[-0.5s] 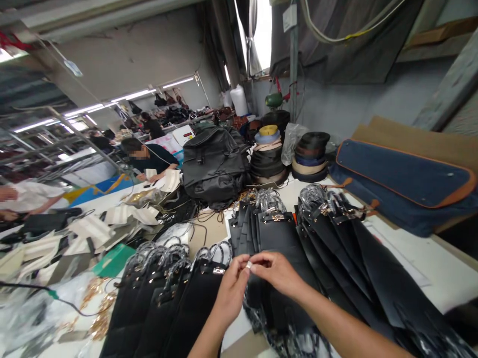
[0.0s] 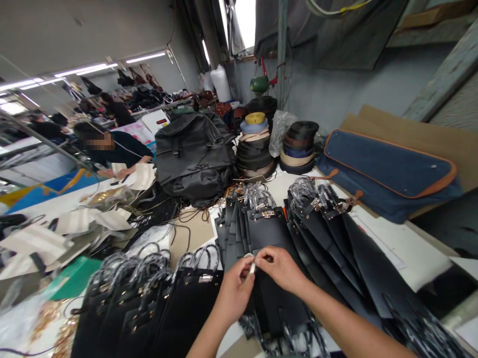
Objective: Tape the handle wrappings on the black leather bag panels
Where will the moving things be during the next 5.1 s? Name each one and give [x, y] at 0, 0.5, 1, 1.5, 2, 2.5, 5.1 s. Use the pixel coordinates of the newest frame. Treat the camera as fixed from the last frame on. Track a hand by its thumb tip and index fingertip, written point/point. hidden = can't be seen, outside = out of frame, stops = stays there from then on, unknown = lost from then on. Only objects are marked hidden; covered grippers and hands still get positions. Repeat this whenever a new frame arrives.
white tape roll: [252, 267] [258, 262] [263, 232] [257, 224] [255, 222] [218, 284] [201, 327]
black leather bag panel with wrapped handle: [278, 283] [278, 283] [278, 283] [278, 283] [276, 270] [261, 287] [259, 288]
left hand: [255, 276]/[258, 261] [259, 250]/[261, 258] [266, 224]/[267, 229] [249, 219]/[252, 217] [246, 213]/[248, 213] [210, 270]/[213, 269] [195, 310]/[204, 305]
right hand: [256, 262]/[257, 269] [257, 246]/[260, 254] [270, 214]/[269, 218] [268, 209]/[267, 212] [270, 212]/[270, 213] [268, 214]/[268, 217] [255, 241]/[259, 239]

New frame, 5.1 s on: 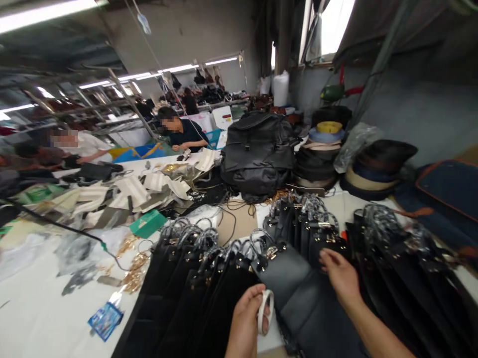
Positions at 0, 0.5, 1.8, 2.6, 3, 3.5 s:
white tape roll: [265, 311] [278, 309] [315, 248] [322, 251] [306, 257] [304, 266]
black leather bag panel with wrapped handle: [325, 254] [325, 254] [325, 254] [352, 274] [345, 274] [349, 281]
left hand: [262, 292]/[264, 291] [285, 312]/[273, 285] [319, 244]/[319, 251] [320, 239]/[320, 246] [299, 245]/[299, 252] [296, 254]/[298, 263]
right hand: [323, 252]/[322, 251] [286, 303]/[283, 306] [342, 221]/[339, 223] [343, 219]/[340, 223] [329, 220]/[328, 223] [326, 222]/[323, 224]

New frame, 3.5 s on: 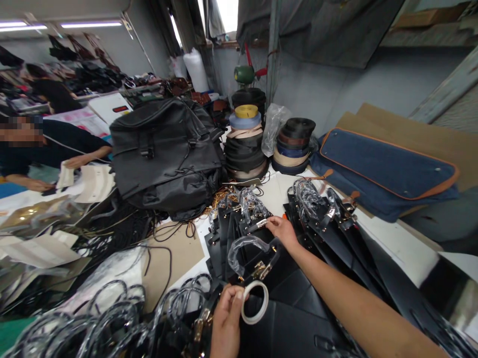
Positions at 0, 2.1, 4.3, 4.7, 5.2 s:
white tape roll: [254, 302] outside outside outside outside
black leather bag panel with wrapped handle: [284, 336] [253, 333] outside hidden hidden
black leather bag panel with wrapped handle: [299, 293] [283, 285] outside outside outside
left hand: [241, 292]/[247, 299] outside outside outside outside
right hand: [266, 223]/[265, 225] [273, 255]/[270, 247] outside outside outside

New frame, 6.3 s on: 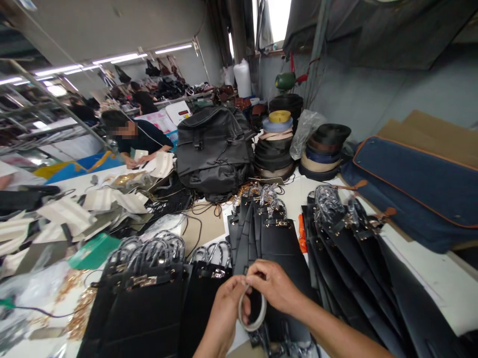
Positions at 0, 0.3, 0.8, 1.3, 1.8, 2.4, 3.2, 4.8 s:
white tape roll: [252, 307] [266, 281] [274, 238] [272, 239] [272, 238] [266, 242] [272, 262] hidden
left hand: [247, 276]/[249, 290] [268, 264]/[269, 271] [273, 231]/[275, 233] [271, 232]/[273, 233] [271, 230]/[273, 232] [269, 246]/[267, 235] [274, 251]/[275, 256] unknown
right hand: [248, 280]/[250, 290] [275, 235]/[274, 239] [282, 219]/[281, 221] [279, 225]/[278, 223] [279, 223]/[278, 224] [276, 236]/[274, 233] [273, 248]/[274, 255] [275, 206]/[275, 210]

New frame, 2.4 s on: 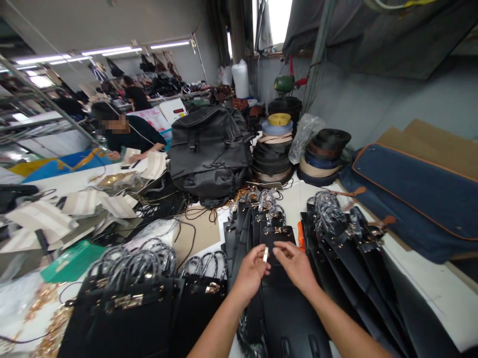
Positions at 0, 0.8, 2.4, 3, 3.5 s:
white tape roll: [266, 256] [273, 279] hidden [249, 273] [249, 276]
black leather bag panel with wrapped handle: [288, 303] [288, 303] hidden [278, 284] [278, 277]
left hand: [269, 260]/[266, 247] [275, 267]/[275, 271] unknown
right hand: [276, 249]/[274, 244] [274, 264]/[275, 271] [274, 214]/[274, 218] [271, 217]/[269, 216] [271, 216]/[268, 218]

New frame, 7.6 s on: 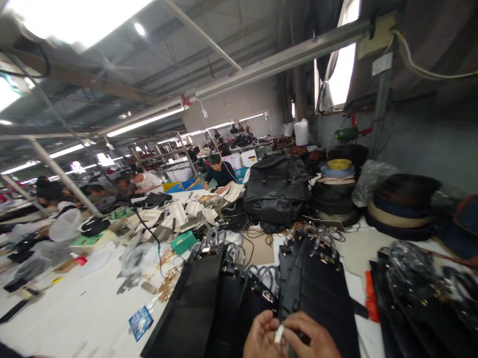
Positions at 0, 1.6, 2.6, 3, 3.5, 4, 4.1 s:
white tape roll: [279, 335] hidden hidden [299, 307] [309, 284] stops

